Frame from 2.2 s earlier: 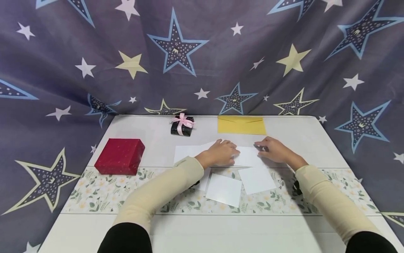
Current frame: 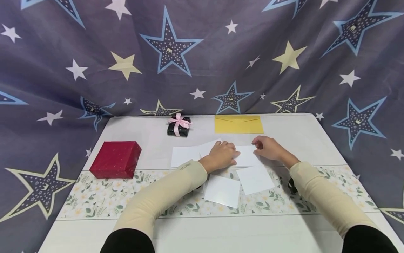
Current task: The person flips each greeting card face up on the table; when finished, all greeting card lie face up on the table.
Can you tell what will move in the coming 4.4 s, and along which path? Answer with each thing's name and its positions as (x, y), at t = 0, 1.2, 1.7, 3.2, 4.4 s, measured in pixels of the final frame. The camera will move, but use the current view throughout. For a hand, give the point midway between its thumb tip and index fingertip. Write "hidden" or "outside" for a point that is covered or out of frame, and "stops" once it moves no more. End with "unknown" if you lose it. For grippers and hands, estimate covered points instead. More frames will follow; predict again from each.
greeting card with pink carnations: (247, 155) (247, 154) (247, 145) (247, 148) (248, 149)
left hand: (234, 159) (233, 152) (232, 141) (232, 152) (238, 162)
right hand: (249, 148) (249, 144) (254, 135) (252, 150) (255, 153)

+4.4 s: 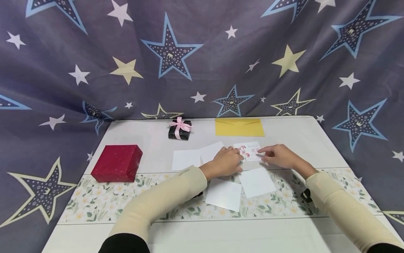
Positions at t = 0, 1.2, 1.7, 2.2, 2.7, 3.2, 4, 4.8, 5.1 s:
greeting card with large red calligraphy: (257, 183) (258, 182) (258, 182) (257, 182) (257, 182) (257, 179) (255, 168) (257, 174) (256, 175)
left hand: (238, 164) (244, 186) (245, 185) (244, 185) (244, 185) (241, 176) (238, 166) (242, 172) (242, 174)
right hand: (255, 155) (259, 169) (260, 170) (259, 169) (258, 169) (261, 166) (265, 164) (263, 176) (263, 177)

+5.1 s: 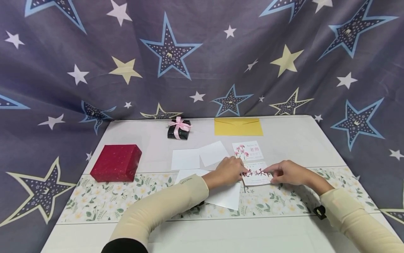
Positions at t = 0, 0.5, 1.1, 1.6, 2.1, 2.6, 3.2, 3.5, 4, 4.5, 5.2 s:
left hand: (241, 173) (240, 172) (230, 167) (205, 153) (202, 157) (202, 158) (203, 157) (203, 157) (199, 148) stops
right hand: (262, 176) (262, 175) (248, 163) (232, 152) (219, 144) (216, 143) (216, 144) (216, 144) (222, 142) (226, 139) (226, 148)

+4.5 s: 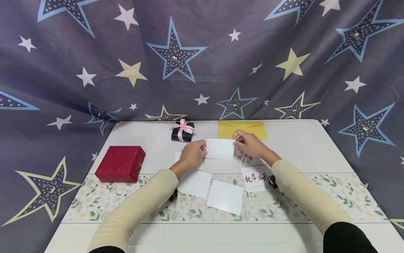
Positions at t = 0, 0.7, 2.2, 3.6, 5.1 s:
left hand: (202, 150) (204, 151) (205, 159) (210, 195) (211, 197)
right hand: (229, 142) (229, 151) (229, 162) (234, 187) (237, 190)

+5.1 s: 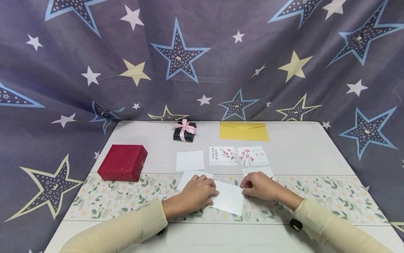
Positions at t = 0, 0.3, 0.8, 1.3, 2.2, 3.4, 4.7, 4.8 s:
greeting card with sunflowers: (227, 197) (228, 197) (227, 198) (228, 185) (227, 178) (226, 182) stops
left hand: (212, 197) (212, 197) (212, 196) (209, 182) (209, 173) (209, 177) (176, 163) (176, 163)
right hand: (238, 190) (238, 190) (236, 190) (237, 178) (238, 179) (235, 187) (202, 152) (201, 151)

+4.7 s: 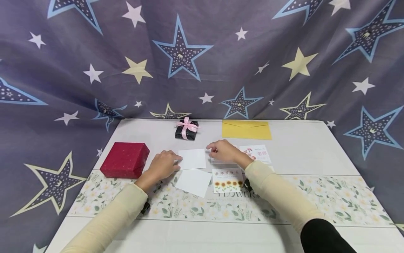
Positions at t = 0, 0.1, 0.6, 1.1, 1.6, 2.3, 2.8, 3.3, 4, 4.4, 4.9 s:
greeting card with red thank-you lettering: (192, 159) (192, 159) (192, 159) (192, 159) (192, 158) (193, 150) (194, 146) (193, 153) stops
left hand: (177, 162) (178, 162) (178, 163) (178, 163) (175, 159) (174, 151) (176, 147) (179, 151) (181, 155) (180, 157) (179, 165)
right hand: (204, 151) (203, 150) (204, 155) (199, 150) (200, 150) (200, 141) (200, 143) (200, 155) (201, 162) (201, 163) (204, 168)

